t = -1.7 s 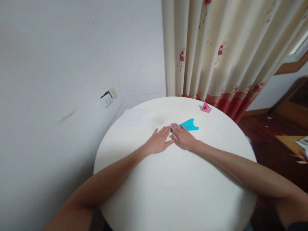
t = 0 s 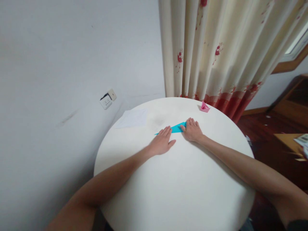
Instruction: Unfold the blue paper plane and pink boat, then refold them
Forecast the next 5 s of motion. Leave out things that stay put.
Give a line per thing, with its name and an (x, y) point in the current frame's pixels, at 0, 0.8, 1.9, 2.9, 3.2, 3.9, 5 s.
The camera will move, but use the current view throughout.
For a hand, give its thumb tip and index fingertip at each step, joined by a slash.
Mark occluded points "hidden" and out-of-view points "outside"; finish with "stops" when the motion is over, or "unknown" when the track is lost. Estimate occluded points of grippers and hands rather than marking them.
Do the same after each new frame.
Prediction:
left hand: (175, 141)/(173, 130) (173, 140)/(169, 129) (174, 140)/(171, 129) (174, 140)/(171, 129) (175, 140)/(172, 129) (170, 144)/(164, 131) (168, 136)/(170, 130)
right hand: (181, 125)/(187, 119) (173, 135)/(171, 126) (174, 135)/(173, 126) (179, 126)/(184, 118) (171, 136)/(170, 127) (175, 132)/(179, 124) (171, 136)/(170, 126)

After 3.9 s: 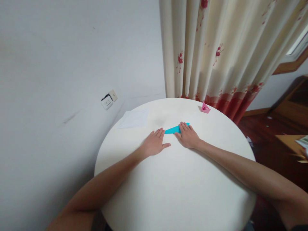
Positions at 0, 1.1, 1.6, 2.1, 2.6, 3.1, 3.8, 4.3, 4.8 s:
blue paper plane: (175, 130) (181, 127) (181, 127) (180, 128) (179, 132) (174, 133) (175, 125) (171, 115) (179, 120)
left hand: (170, 144)/(165, 131) (168, 137)/(170, 130) (166, 134)/(167, 134) (166, 134)/(166, 135) (165, 135)/(166, 136) (169, 135)/(170, 136) (160, 129)/(162, 131) (164, 125)/(165, 131) (173, 131)/(173, 137)
right hand: (176, 133)/(180, 124) (171, 136)/(171, 127) (171, 137)/(170, 129) (172, 137)/(170, 130) (173, 135)/(171, 134) (173, 133)/(174, 135) (184, 121)/(183, 123) (181, 118)/(178, 124) (173, 127)/(178, 134)

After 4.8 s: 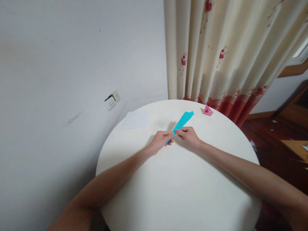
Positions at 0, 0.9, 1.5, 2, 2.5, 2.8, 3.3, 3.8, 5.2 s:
blue paper plane: (181, 123) (187, 118) (186, 118) (190, 118) (182, 122) (183, 123) (184, 130) (180, 123) (183, 121)
left hand: (175, 134)/(175, 140) (173, 130)/(175, 138) (176, 137)/(176, 142) (173, 133)/(173, 139) (177, 135)/(177, 143) (178, 136)/(178, 143) (180, 139)/(179, 145) (176, 135)/(176, 141) (176, 135)/(176, 140)
right hand: (175, 130)/(180, 136) (183, 123)/(187, 129) (181, 124)/(186, 130) (186, 121)/(190, 127) (174, 132)/(178, 138) (176, 131)/(181, 136) (186, 120)/(190, 122) (195, 113)/(189, 122) (175, 130)/(181, 136)

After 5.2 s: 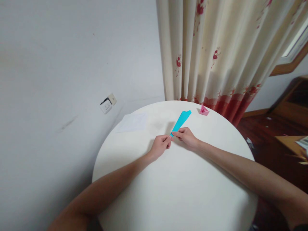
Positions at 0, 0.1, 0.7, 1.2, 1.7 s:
blue paper plane: (180, 123) (182, 120) (184, 119) (177, 125) (170, 125)
left hand: (173, 136)/(173, 142) (172, 136)/(173, 142) (169, 134)/(170, 136) (176, 142)/(173, 136) (175, 138)/(175, 137)
right hand: (172, 132)/(178, 137) (174, 129)/(181, 135) (178, 125)/(185, 130) (172, 134)/(178, 139) (171, 131)/(175, 138)

